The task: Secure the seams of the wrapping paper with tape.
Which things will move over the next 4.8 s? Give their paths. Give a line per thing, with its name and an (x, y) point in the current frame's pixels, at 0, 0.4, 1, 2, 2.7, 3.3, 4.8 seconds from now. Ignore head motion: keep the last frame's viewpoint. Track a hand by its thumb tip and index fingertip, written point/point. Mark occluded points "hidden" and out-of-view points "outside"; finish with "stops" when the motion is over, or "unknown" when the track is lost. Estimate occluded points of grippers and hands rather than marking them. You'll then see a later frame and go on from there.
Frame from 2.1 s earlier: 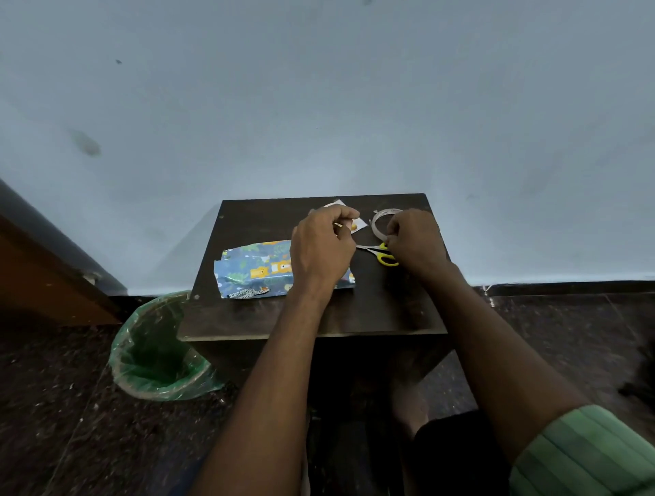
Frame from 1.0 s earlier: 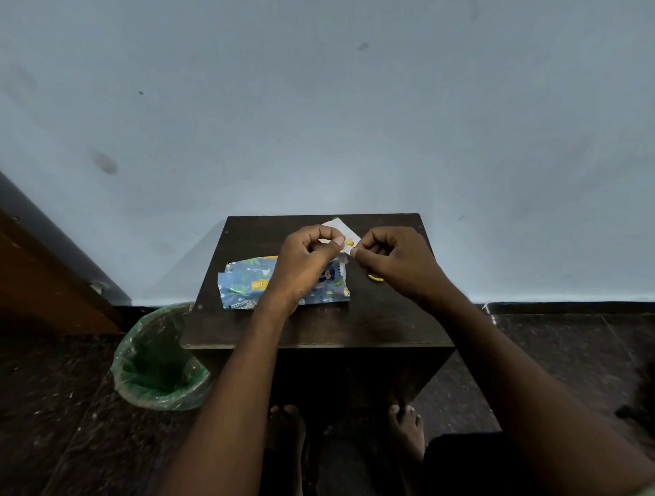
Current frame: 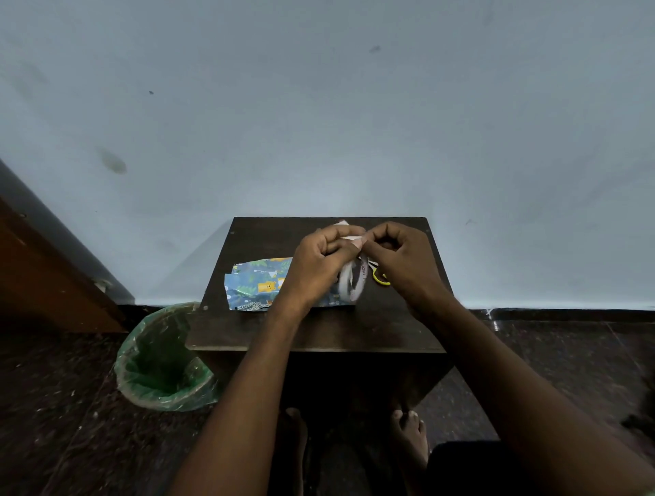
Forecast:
yellow-handled scissors: (380, 273) (380, 273) (380, 273) (380, 273) (375, 270) (378, 268) (385, 254)
left hand: (358, 242)/(361, 233) (357, 242)/(357, 240) (349, 230)/(350, 234) (346, 232)/(345, 228) (360, 252)/(359, 236) (355, 250)/(355, 236) (347, 249)/(350, 231)
right hand: (363, 243)/(363, 249) (359, 240)/(362, 245) (355, 252)/(351, 240) (357, 255)/(354, 251) (385, 279)/(380, 276) (392, 269)/(390, 260) (395, 265)/(378, 252)

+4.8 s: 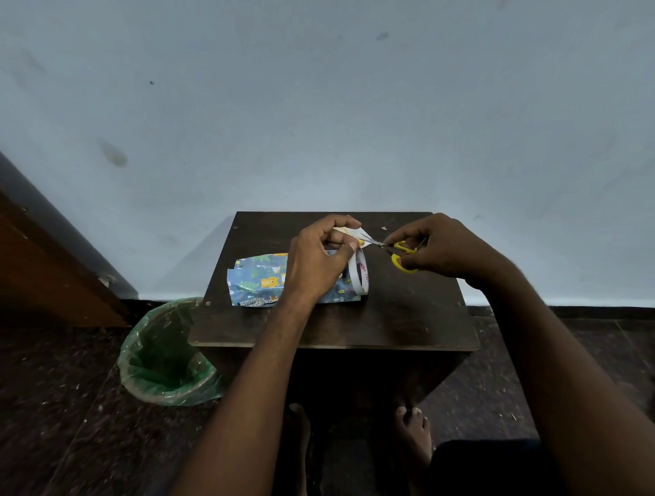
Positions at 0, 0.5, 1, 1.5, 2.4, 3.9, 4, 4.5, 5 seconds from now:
roll of clear tape: (358, 271) (361, 274) (360, 276) (362, 274) (364, 248) (346, 235) (353, 231) (389, 240) (404, 245)
yellow-handled scissors: (392, 250) (385, 252) (386, 248) (386, 274) (386, 282) stops
left hand: (352, 244)/(356, 226) (357, 249)/(364, 229) (357, 248)/(354, 218) (358, 248)/(349, 212) (362, 234)/(333, 213) (332, 223)/(314, 205) (329, 228)/(319, 205) (324, 273)/(322, 231) (324, 270)/(325, 248)
right hand: (402, 261)/(385, 248) (394, 263)/(376, 246) (395, 256)/(379, 243) (396, 262)/(388, 259) (360, 256)/(366, 228) (346, 248)/(344, 209) (360, 244)/(353, 216) (384, 249)/(380, 251) (334, 260)/(349, 259)

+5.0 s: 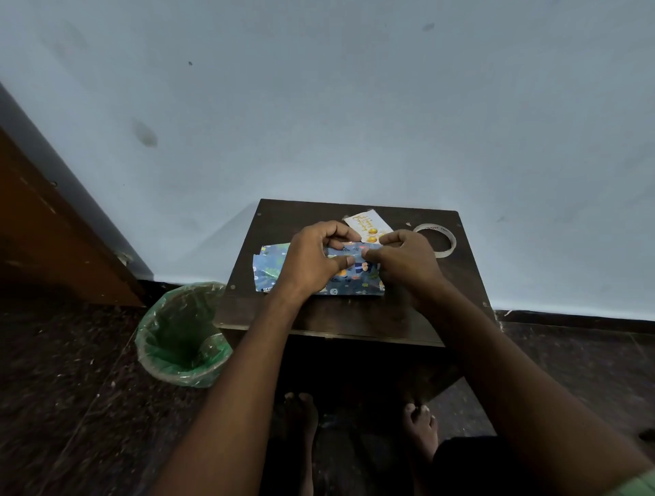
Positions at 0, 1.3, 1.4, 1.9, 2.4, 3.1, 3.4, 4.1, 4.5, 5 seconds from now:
roll of clear tape: (434, 240) (434, 240) (434, 240) (434, 240) (434, 240) (434, 240) (434, 240) (429, 239) (429, 239) (398, 225)
left hand: (352, 261)/(354, 239) (348, 257)/(355, 244) (348, 256)/(354, 243) (345, 248)/(342, 254) (350, 252)/(348, 250) (350, 254)/(346, 242) (348, 254)/(345, 242) (355, 241)/(372, 236) (368, 230)/(381, 227) (380, 225)/(383, 204)
right hand: (363, 252)/(377, 251) (363, 243)/(360, 244) (362, 244)/(360, 246) (370, 247)/(363, 250) (367, 248)/(361, 253) (356, 244)/(367, 229) (359, 265)/(361, 237) (435, 259)/(436, 257) (434, 247)/(437, 257) (407, 237)/(402, 239)

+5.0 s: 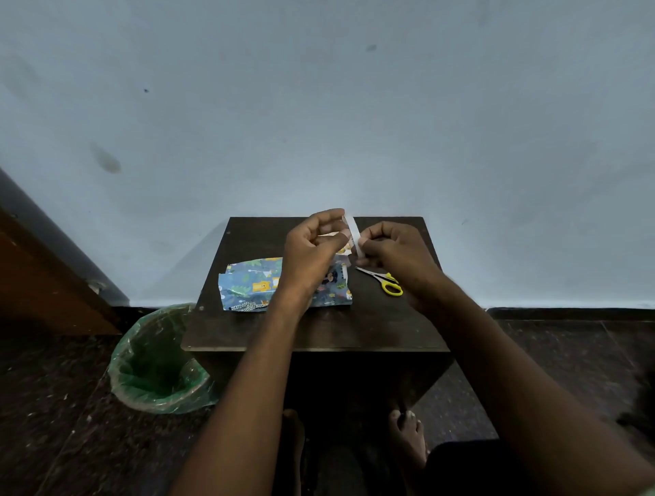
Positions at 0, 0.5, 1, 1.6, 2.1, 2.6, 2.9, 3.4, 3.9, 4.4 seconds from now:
roll of clear tape: (353, 236) (350, 235) (358, 264) (356, 265) (353, 267) (358, 265) (353, 263) (353, 267) stops
yellow-handled scissors: (384, 280) (384, 280) (384, 280) (384, 280) (384, 280) (384, 280) (384, 280) (379, 276) (387, 247) (384, 248)
left hand: (341, 237)/(342, 216) (338, 227)/(339, 228) (339, 229)/(341, 231) (345, 230)/(345, 226) (340, 226)/(340, 227) (350, 240)/(346, 229) stops
right hand: (367, 247)/(361, 249) (343, 244)/(351, 254) (350, 248)/(356, 236) (351, 234)/(350, 239) (346, 234)/(346, 237) (354, 248)/(358, 238) (358, 256)/(358, 240) (396, 277)/(390, 273) (402, 255)/(385, 244) (396, 262)/(384, 249)

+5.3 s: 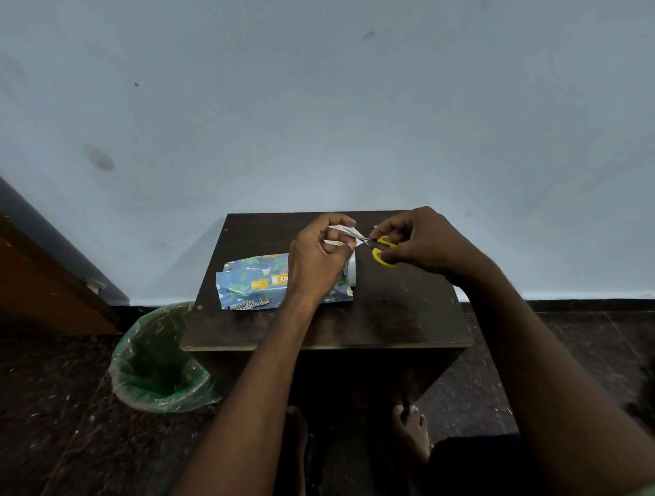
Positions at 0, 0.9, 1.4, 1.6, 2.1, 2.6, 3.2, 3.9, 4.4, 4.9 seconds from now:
roll of clear tape: (351, 268) (351, 264) (362, 273) (356, 262) (388, 252) stops
yellow-handled scissors: (375, 245) (387, 275) (384, 280) stops
box in blue patterned wrapping paper: (283, 280) (283, 280) (283, 280) (283, 280) (283, 280) (286, 280) (271, 285) (272, 284) (279, 282) (281, 282)
left hand: (348, 244)/(350, 226) (349, 242)/(336, 205) (357, 241)/(346, 207) (349, 234)/(330, 210) (330, 247)/(332, 223) (270, 257)/(294, 251) (235, 265)/(256, 260) (228, 262)/(251, 257) (242, 257)/(220, 255) (251, 272)/(233, 260)
right hand: (383, 258)/(373, 244) (401, 277)/(396, 269) (368, 249)/(355, 244) (365, 241)/(356, 238) (386, 241)/(372, 242) (325, 231)/(312, 226) (264, 251)/(260, 254) (258, 249)/(253, 251) (261, 257)/(254, 261) (263, 260)/(259, 268)

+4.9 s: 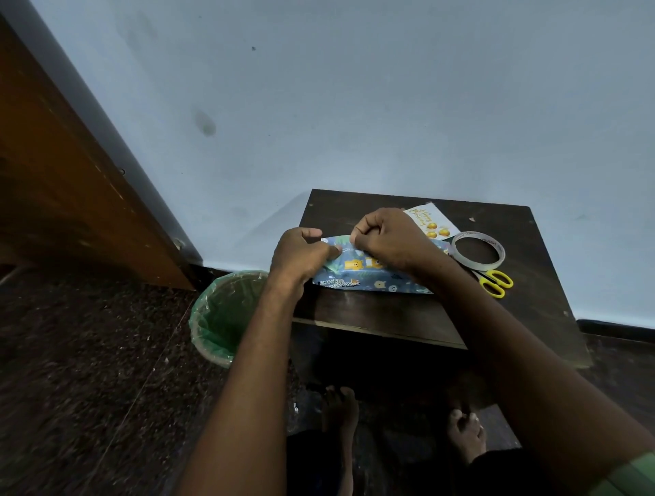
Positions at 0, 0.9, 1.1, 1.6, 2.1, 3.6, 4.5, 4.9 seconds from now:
box in blue patterned wrapping paper: (374, 265) (373, 265) (374, 265) (375, 265) (375, 265) (379, 258) (410, 224) (411, 231)
left hand: (344, 250)/(324, 236) (344, 258)/(336, 243) (335, 254)/(330, 240) (342, 250)/(327, 237) (344, 252)/(327, 241) (417, 290)/(413, 207) (391, 206)/(385, 174) (406, 215)/(403, 175)
right hand: (359, 239)/(354, 247) (350, 238)/(366, 222) (349, 257)/(357, 226) (362, 231)/(359, 226) (379, 246)/(371, 231) (446, 239)/(443, 235) (449, 208)/(463, 229) (433, 218)/(430, 222)

